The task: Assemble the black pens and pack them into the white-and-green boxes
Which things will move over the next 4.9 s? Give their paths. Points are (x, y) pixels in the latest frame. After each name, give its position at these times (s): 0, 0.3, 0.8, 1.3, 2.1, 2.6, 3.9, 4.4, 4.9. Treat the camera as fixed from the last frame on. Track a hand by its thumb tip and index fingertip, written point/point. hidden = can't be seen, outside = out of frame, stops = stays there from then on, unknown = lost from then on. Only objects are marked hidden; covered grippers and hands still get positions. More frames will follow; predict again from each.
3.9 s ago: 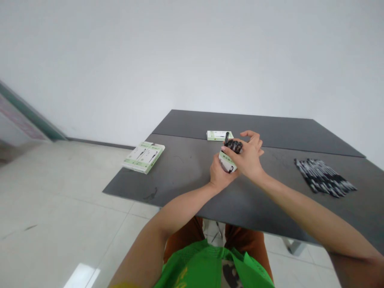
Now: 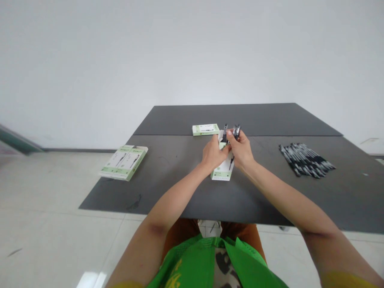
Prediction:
white-and-green pen box: (223, 163) (226, 164) (231, 166) (234, 156) (237, 158) (237, 159) (241, 161) (240, 158) (242, 157)
bunch of black pens: (230, 134) (234, 135) (237, 137) (237, 134) (246, 141) (241, 142) (249, 141) (245, 143) (244, 147)
left hand: (230, 144)/(224, 140) (231, 143)/(229, 138) (234, 143)/(231, 141) (240, 141)/(228, 124) (248, 147)/(249, 129) (250, 141)/(246, 132) (252, 134)/(249, 137) (237, 132)/(237, 127) (242, 145)/(234, 137)
right hand: (227, 130)/(228, 132) (232, 130)/(233, 134) (234, 132)/(236, 137) (252, 128)/(241, 125) (246, 147)/(248, 140) (248, 145)/(250, 141) (244, 143)/(256, 140) (250, 145)/(259, 144) (249, 144)/(257, 145)

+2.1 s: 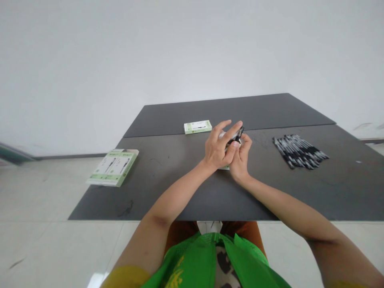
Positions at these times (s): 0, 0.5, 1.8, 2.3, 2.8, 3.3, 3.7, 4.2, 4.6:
white-and-green pen box: (227, 156) (227, 157) (232, 159) (230, 155) (233, 154) (238, 157) (237, 158) (236, 156) (234, 160)
bunch of black pens: (236, 138) (230, 139) (239, 137) (235, 140) (233, 144) (238, 147) (240, 147) (240, 144) (233, 143)
left hand: (237, 144)/(238, 125) (238, 138)/(234, 129) (240, 130)/(238, 133) (225, 129)/(226, 123) (231, 143)/(224, 134) (240, 160)/(231, 144) (238, 160)/(234, 149) (238, 156)/(236, 146) (238, 158)/(221, 137)
right hand: (236, 144)/(238, 137) (238, 142)/(240, 138) (234, 140)/(246, 136) (239, 142)/(249, 140) (238, 141)/(247, 141) (244, 147)/(249, 135) (255, 137)/(241, 139) (247, 136)/(241, 139) (241, 142)/(240, 136)

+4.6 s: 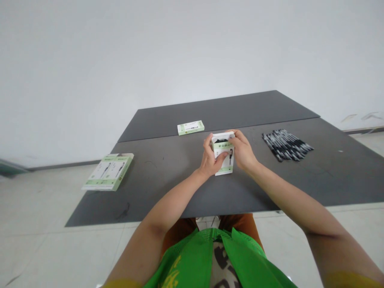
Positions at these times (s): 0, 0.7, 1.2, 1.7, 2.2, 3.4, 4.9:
white-and-green pen box: (224, 157) (224, 163) (222, 166) (224, 170) (227, 172) (220, 160) (212, 121)
left hand: (227, 154)/(210, 136) (227, 153)/(225, 142) (228, 156)/(221, 144) (231, 162)/(222, 142) (234, 162)/(233, 141) (222, 153)/(218, 156) (201, 148)/(195, 142)
right hand: (229, 139)/(228, 134) (257, 135)/(245, 136) (231, 142)/(224, 140) (233, 148)/(226, 144) (229, 146)/(223, 146) (219, 162)/(232, 145) (225, 120)/(221, 119)

